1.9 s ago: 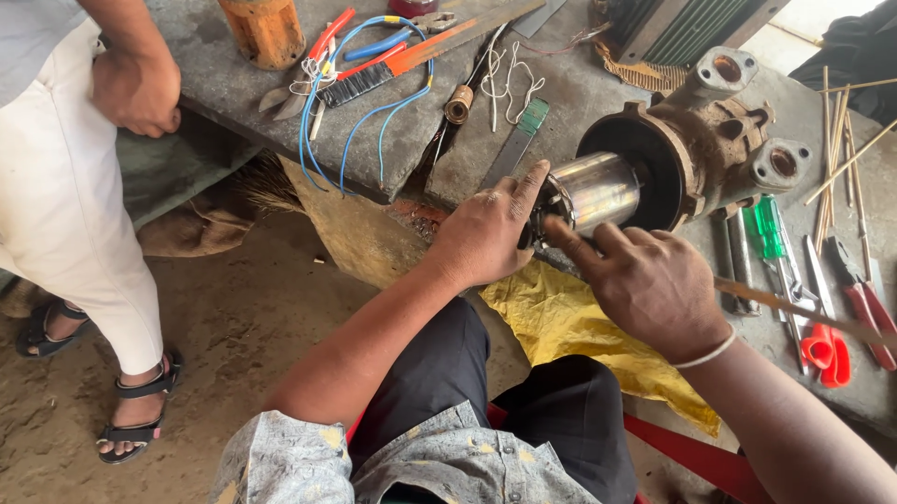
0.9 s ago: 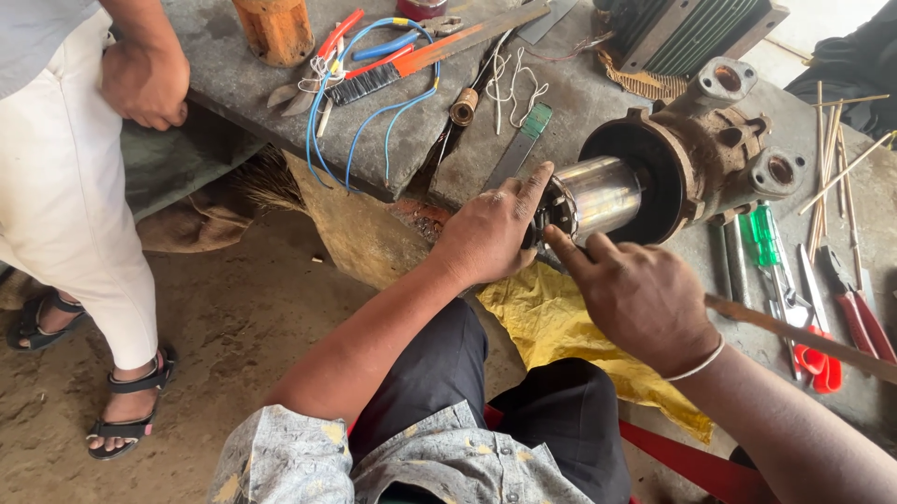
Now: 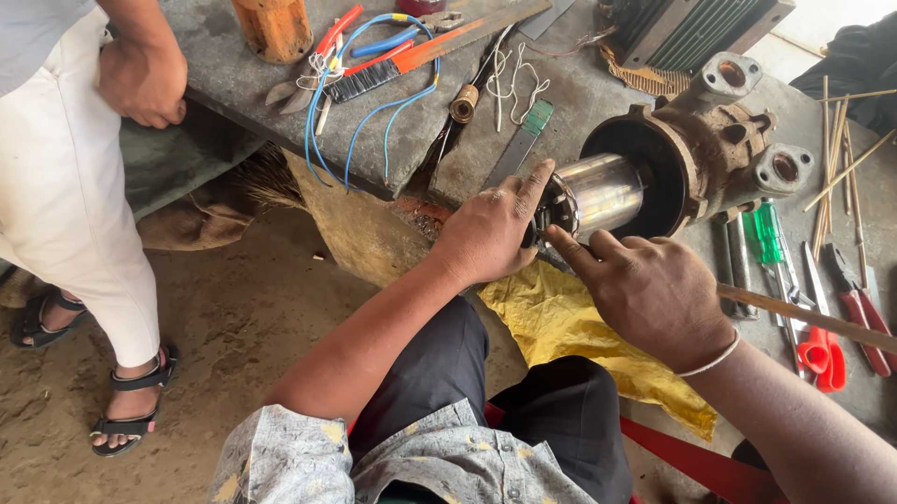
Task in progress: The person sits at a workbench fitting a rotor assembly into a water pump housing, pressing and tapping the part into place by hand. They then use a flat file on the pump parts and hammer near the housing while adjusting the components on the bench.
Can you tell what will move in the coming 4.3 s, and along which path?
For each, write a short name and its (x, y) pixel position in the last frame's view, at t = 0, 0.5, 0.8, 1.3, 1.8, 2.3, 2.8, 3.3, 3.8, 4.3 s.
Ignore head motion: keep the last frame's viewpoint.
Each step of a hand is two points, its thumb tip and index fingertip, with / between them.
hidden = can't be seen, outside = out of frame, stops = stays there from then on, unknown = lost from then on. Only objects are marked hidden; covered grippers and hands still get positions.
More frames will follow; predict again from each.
rusty flat hacksaw blade: (743, 297) (751, 296) (744, 304) (757, 233) (759, 223) (749, 224) (747, 221) (754, 206) (747, 225) (748, 267)
right hand: (597, 260)/(548, 221) (597, 256)/(556, 213) (594, 259)/(551, 217) (607, 258)/(558, 234) (588, 244)/(560, 219) (576, 252)/(551, 226) (569, 244)/(549, 225) (567, 234)/(554, 222) (573, 249)/(553, 226) (569, 251)/(557, 228)

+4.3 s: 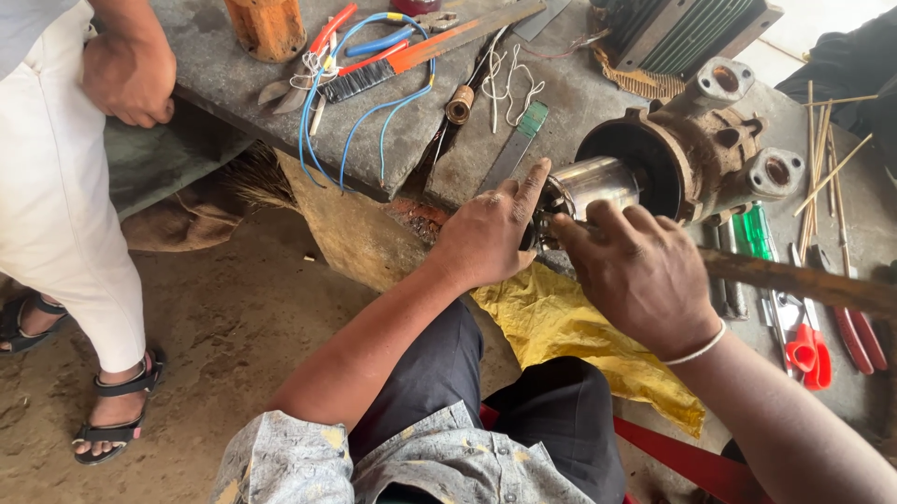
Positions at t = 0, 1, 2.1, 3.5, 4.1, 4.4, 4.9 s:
rusty flat hacksaw blade: (743, 269) (749, 256) (755, 255) (750, 288) (590, 321) (568, 316) (569, 314)
left hand: (531, 256)/(540, 152) (530, 254)/(540, 152) (536, 253)/(542, 153) (542, 255)/(550, 161) (531, 256)/(542, 160) (520, 258)/(535, 163) (513, 260)/(532, 164)
right hand: (566, 253)/(553, 230) (588, 268)/(565, 237) (589, 260)/(565, 220) (585, 258)/(569, 222) (558, 300)/(568, 264) (539, 293)/(546, 260) (537, 287)/(541, 252)

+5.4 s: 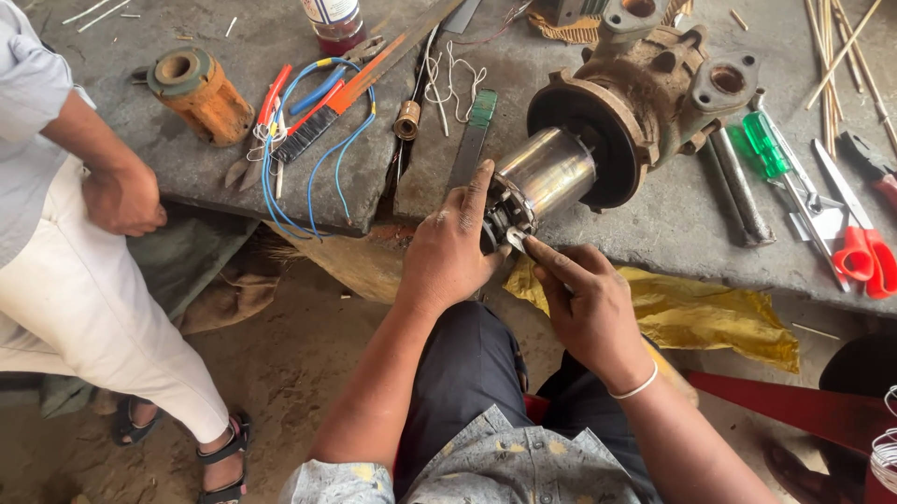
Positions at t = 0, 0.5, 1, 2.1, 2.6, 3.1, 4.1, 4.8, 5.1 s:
rusty flat hacksaw blade: (596, 311) (614, 319) (654, 318) (670, 263) (576, 310) (553, 301) (532, 347) (535, 275) (519, 242)
left hand: (505, 251)/(481, 155) (505, 255)/(483, 155) (510, 251)/(485, 154) (494, 253)/(471, 162) (488, 254)/(492, 162) (489, 245)/(476, 149) (489, 237)/(476, 143) (501, 247)/(462, 165) (503, 248)/(467, 174)
right hand: (537, 272)/(529, 241) (544, 269)/(535, 239) (540, 252)/(529, 222) (646, 259)/(675, 232) (549, 301)/(558, 258) (519, 286)/(514, 244) (519, 338)/(523, 336) (534, 294)/(527, 230) (514, 269)/(507, 207)

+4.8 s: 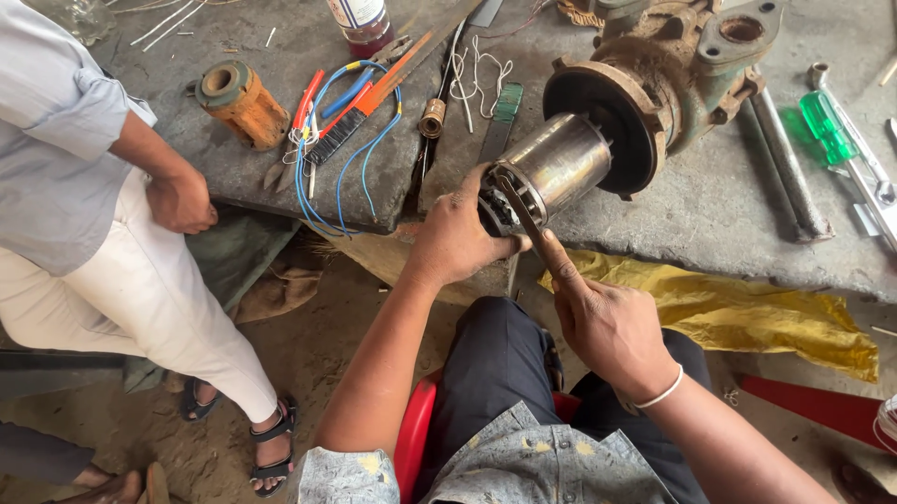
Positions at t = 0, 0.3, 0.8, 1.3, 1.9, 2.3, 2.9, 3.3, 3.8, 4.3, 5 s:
rusty flat hacksaw blade: (558, 273) (541, 239) (551, 266) (553, 239) (732, 319) (745, 179) outside outside outside outside (571, 289)
water pump housing with steel rotor: (622, 108) (623, 108) (619, 108) (618, 114) (618, 121) (620, 112) (624, 115) (630, 121) (629, 122) (626, 124) (601, 130)
left hand: (526, 244)/(486, 161) (528, 244)/(492, 170) (530, 244)/(494, 165) (531, 245)/(499, 167) (520, 238)/(468, 172) (516, 236)/(457, 178) (525, 237)/(471, 184) (531, 246)/(470, 183) (526, 250)/(473, 195) (495, 263)/(449, 212) (562, 291)/(562, 273)
right hand: (558, 292)/(549, 227) (537, 266)/(529, 204) (543, 264)/(531, 205) (552, 254)/(534, 199) (717, 323)/(743, 294) outside outside outside outside outside (576, 313)/(556, 241)

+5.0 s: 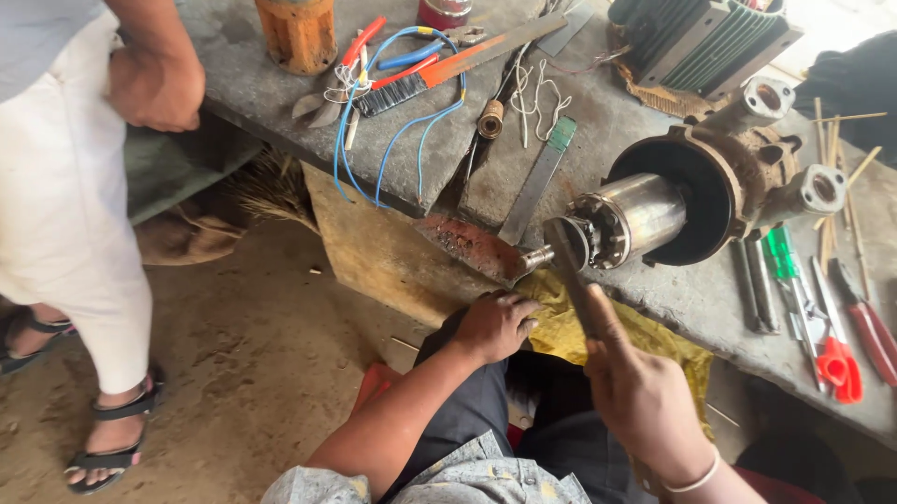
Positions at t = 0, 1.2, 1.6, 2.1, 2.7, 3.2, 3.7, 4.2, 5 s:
rusty flat hacksaw blade: (594, 325) (583, 330) (590, 303) (574, 283) (614, 288) (593, 275) (586, 302) (566, 298) (519, 317)
left hand: (535, 322)/(537, 304) (553, 333)/(561, 300) (552, 336)/(564, 303) (548, 340)/(559, 308) (545, 339)/(556, 304) (542, 340)/(553, 305) (541, 348)/(551, 318) (536, 346)/(545, 317) (508, 345)/(507, 322)
right hand: (588, 348)/(596, 277) (569, 324)/(533, 248) (592, 327)/(582, 249) (573, 298)/(564, 222) (613, 281)/(536, 208) (586, 261)/(549, 206) (589, 330)/(593, 269) (567, 321)/(571, 261) (508, 315)/(499, 283)

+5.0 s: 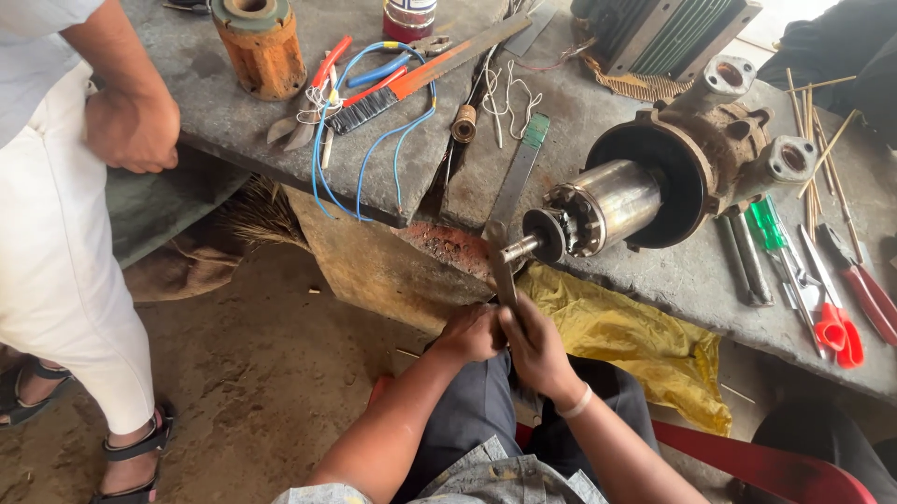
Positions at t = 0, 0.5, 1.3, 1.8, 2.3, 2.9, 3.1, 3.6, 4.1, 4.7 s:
rusty flat hacksaw blade: (513, 315) (512, 273) (639, 370) (486, 352) (465, 252) (501, 294) (536, 328) (506, 305) (475, 325) (500, 364)
left hand: (509, 345)/(507, 322) (501, 335)/(501, 305) (513, 355)/(513, 319) (477, 306)/(479, 297) (462, 227)/(465, 214) (475, 247)/(490, 247) (482, 254)/(498, 260) (531, 285)/(519, 274) (481, 256)/(463, 204) (501, 274)/(489, 210)
right hand: (502, 314)/(491, 284) (506, 267)/(498, 246) (634, 389)/(623, 367) (570, 358)/(581, 333) (557, 323)/(547, 319) (556, 322)/(544, 321) (556, 322)/(546, 322) (557, 322)/(546, 321) (550, 325)/(540, 326) (547, 322)/(540, 322)

